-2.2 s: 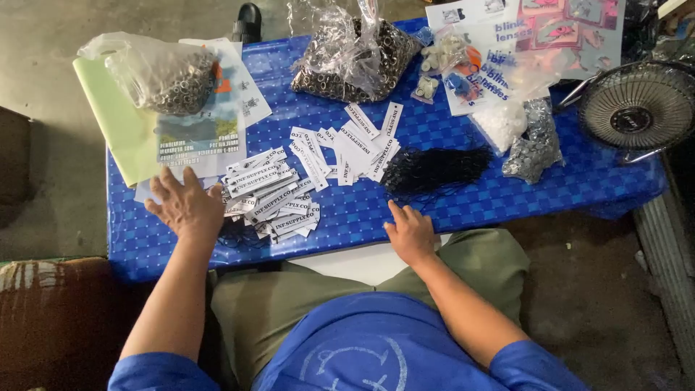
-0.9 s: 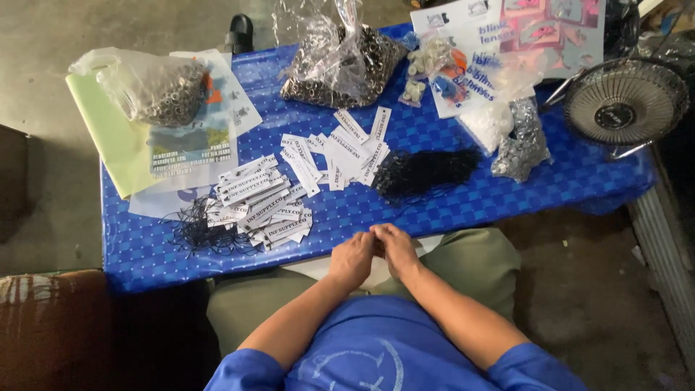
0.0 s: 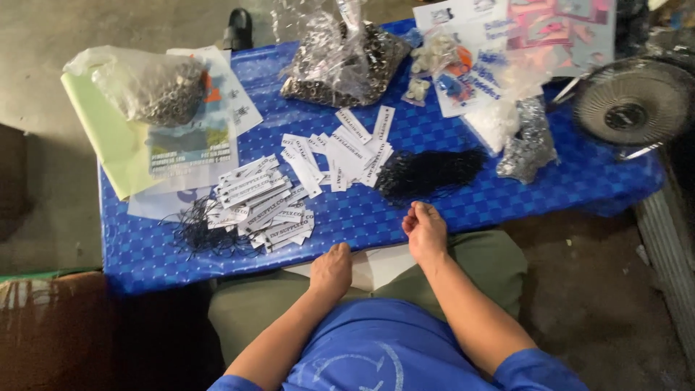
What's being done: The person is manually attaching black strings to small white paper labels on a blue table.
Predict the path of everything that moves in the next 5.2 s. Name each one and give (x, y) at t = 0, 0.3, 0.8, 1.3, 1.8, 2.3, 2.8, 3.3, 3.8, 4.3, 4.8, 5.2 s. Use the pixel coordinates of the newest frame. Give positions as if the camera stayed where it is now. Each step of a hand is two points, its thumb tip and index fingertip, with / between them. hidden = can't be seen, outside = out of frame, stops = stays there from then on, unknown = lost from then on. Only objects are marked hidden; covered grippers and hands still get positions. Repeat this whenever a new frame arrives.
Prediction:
white paper label: (303, 174) (303, 174) (303, 174) (334, 199) (352, 229) (352, 234) (351, 238) (353, 238) (364, 242) (364, 257) (367, 265) (364, 257)
black string: (380, 239) (384, 248) (386, 250) (389, 250) (387, 249) (386, 250) (385, 250) (377, 251) (378, 255) (381, 256) (369, 248) (364, 248)
left hand: (344, 262)/(343, 260) (344, 222)/(330, 205) (359, 233)/(358, 216) (343, 212)/(342, 202) (361, 240)/(352, 227) (354, 245)/(347, 234) (351, 250)/(342, 243) (354, 241)/(345, 246) (363, 242)/(367, 238) (363, 242)/(367, 242) (362, 237)/(364, 241) (361, 237)/(362, 243)
right hand: (419, 205)/(415, 206) (394, 213)/(391, 217) (391, 215)/(388, 220) (392, 216)/(389, 220) (391, 215)/(388, 219) (390, 216)/(387, 220) (388, 219)/(385, 223) (372, 236)/(370, 237) (371, 240)/(370, 247) stops

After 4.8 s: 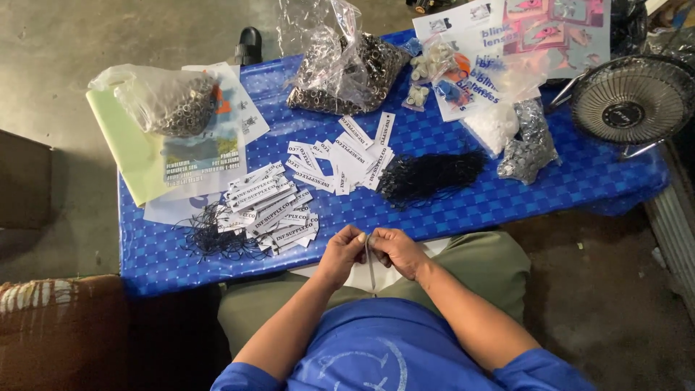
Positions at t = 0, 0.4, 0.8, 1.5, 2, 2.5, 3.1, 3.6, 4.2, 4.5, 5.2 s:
white paper label: (369, 264) (367, 257) (376, 236) (377, 232) (352, 249) (317, 228) (254, 210) stops
black string: (370, 247) (366, 247) (360, 238) (338, 234) (347, 250) (285, 242) (219, 219) hidden hidden hidden hidden
left hand: (364, 236)/(366, 241) (363, 236)/(364, 243) (338, 224)/(344, 228) (290, 227)/(288, 232) (356, 246)/(358, 237) (294, 238)/(298, 232) (199, 214)/(206, 201) (218, 206)/(221, 175) (373, 225)/(366, 221) (360, 213)/(353, 215) (368, 259)/(363, 260)
right hand: (368, 241)/(375, 248) (369, 241)/(373, 248) (370, 234)/(374, 224) (375, 233)/(373, 219) (353, 257)/(343, 237) (369, 235)/(366, 218) (429, 210)/(432, 201) (392, 221)/(392, 206) (415, 212)/(412, 200) (397, 231)/(394, 224) (392, 219)/(387, 220)

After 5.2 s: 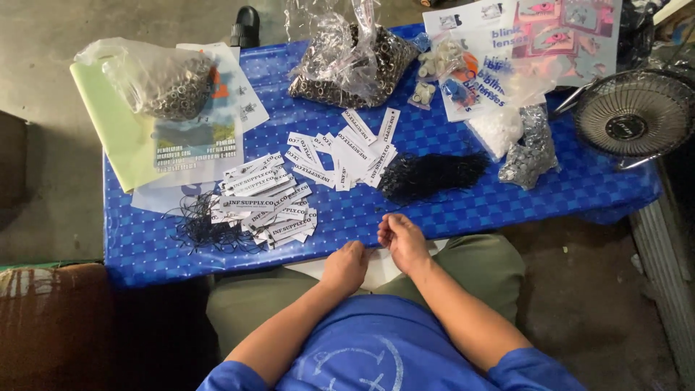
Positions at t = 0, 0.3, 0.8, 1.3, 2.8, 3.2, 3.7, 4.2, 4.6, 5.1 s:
white paper label: hidden hidden hidden hidden hidden hidden (361, 157) (344, 179) (354, 233) (358, 245)
left hand: (364, 257)/(359, 257) (351, 264)/(347, 264) (346, 253)/(341, 256) (361, 249)/(355, 251) (348, 213)/(338, 204) (352, 170)/(353, 151) (356, 163)/(352, 158) (343, 178)/(335, 179) (353, 226)/(351, 223) (356, 244)/(363, 229)
right hand: (390, 218)/(386, 218) (409, 208)/(404, 208) (414, 205)/(413, 200) (365, 231)/(362, 244) (384, 215)/(381, 212) (364, 242)/(360, 240) (358, 240)/(354, 241) (371, 233)/(360, 229) (367, 231)/(374, 241) (364, 243)/(372, 250)

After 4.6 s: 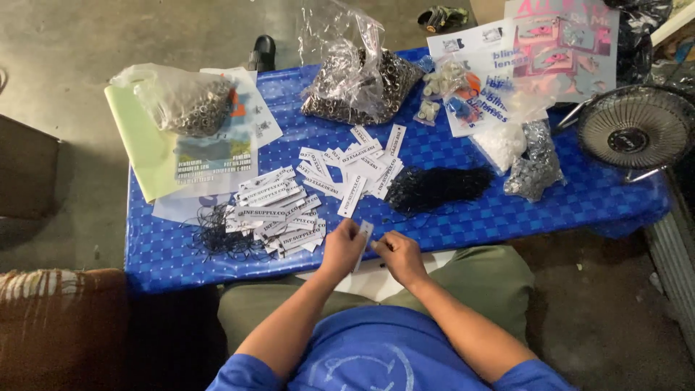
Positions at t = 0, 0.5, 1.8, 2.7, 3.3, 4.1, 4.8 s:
white paper label: (362, 244) (366, 255) (363, 279) (376, 278) (367, 265) (374, 241) (371, 250)
black string: (380, 258) (374, 258) (374, 266) (366, 262) (362, 257) (358, 245) (364, 253)
left hand: (361, 237)/(359, 235) (364, 255)/(371, 241) (365, 253)/(374, 256) (364, 261)/(366, 258) (354, 247)/(353, 252) (343, 251)/(339, 243) (369, 254)/(365, 262)
right hand: (374, 242)/(382, 252) (372, 254)/(380, 261) (375, 257)/(378, 268) (376, 258)/(370, 267) (365, 264)/(364, 261) (381, 245)/(382, 247) (379, 246)/(381, 256)

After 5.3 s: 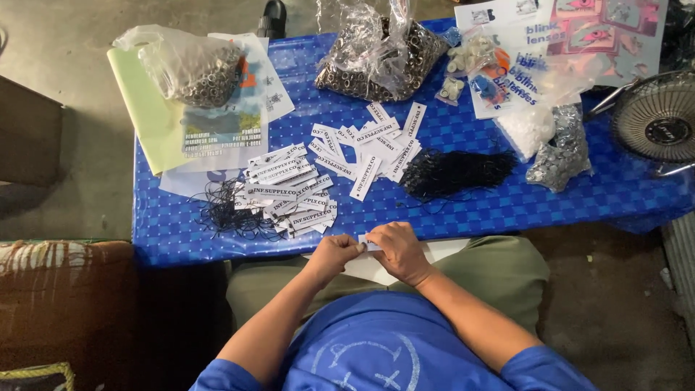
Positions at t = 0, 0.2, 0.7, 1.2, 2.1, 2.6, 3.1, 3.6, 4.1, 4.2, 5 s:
white paper label: (369, 242) (347, 224) (271, 193) stops
white paper label: (365, 177) (365, 177) (365, 177) (365, 177) (365, 177) (365, 177) (365, 177) (365, 177) (370, 178) (377, 194) (376, 233)
black string: (359, 245) (317, 233) (239, 193) hidden hidden hidden hidden hidden hidden hidden hidden
black string: hidden hidden hidden hidden hidden (386, 246) (407, 235) (386, 248) (391, 243) stops
left hand: (363, 247)/(361, 253) (329, 235)/(327, 235) (242, 192)/(239, 188) (249, 189)/(239, 153) (387, 231)/(375, 232) (361, 264)/(355, 261) (374, 229)/(363, 225) (365, 199)/(350, 194) (358, 193)/(353, 189) (358, 196)/(356, 191) (371, 217)/(368, 210)
right hand: (367, 254)/(365, 237) (371, 243)/(372, 222) (413, 217)/(411, 209) (392, 226)/(401, 207) (391, 227)/(386, 228) (424, 212)/(417, 210) (418, 208)/(416, 208) (386, 234)/(387, 238) (393, 225)/(395, 232) (392, 226)/(395, 230) (390, 230)/(389, 233)

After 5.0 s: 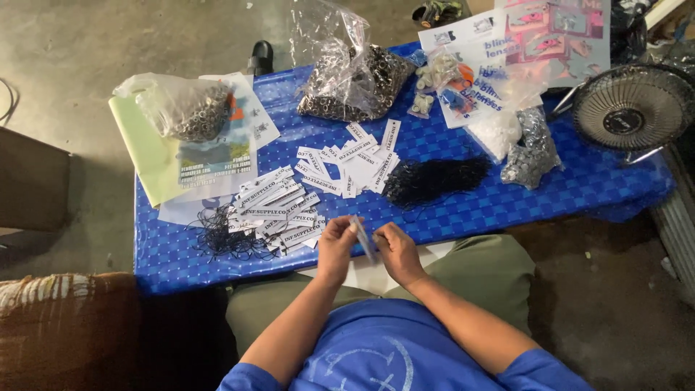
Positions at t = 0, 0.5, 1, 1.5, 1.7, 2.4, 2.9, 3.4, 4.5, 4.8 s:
white paper label: (364, 240) (362, 260) (363, 270) (371, 247) (370, 247) (365, 253) (368, 256) (377, 250) (381, 270) (384, 283)
black string: (376, 248) (379, 253) (374, 259) (365, 247) (365, 245) (361, 233) (348, 231) (370, 244) (355, 254) (365, 265)
left hand: (357, 225)/(354, 219) (370, 236)/(374, 234) (364, 245)/(361, 245) (366, 243)/(360, 244) (365, 245)/(358, 243) (346, 235)/(350, 237) (316, 220)/(318, 222) (379, 263)/(375, 242) (330, 251)/(321, 242) (366, 270)/(365, 262)
right hand: (377, 236)/(376, 239) (378, 236)/(379, 242) (373, 249)/(372, 253) (363, 253)/(368, 246) (360, 252)/(367, 245) (375, 239)/(371, 227) (374, 240)/(370, 226) (378, 236)/(380, 239) (371, 256)/(361, 250) (365, 268)/(367, 262)

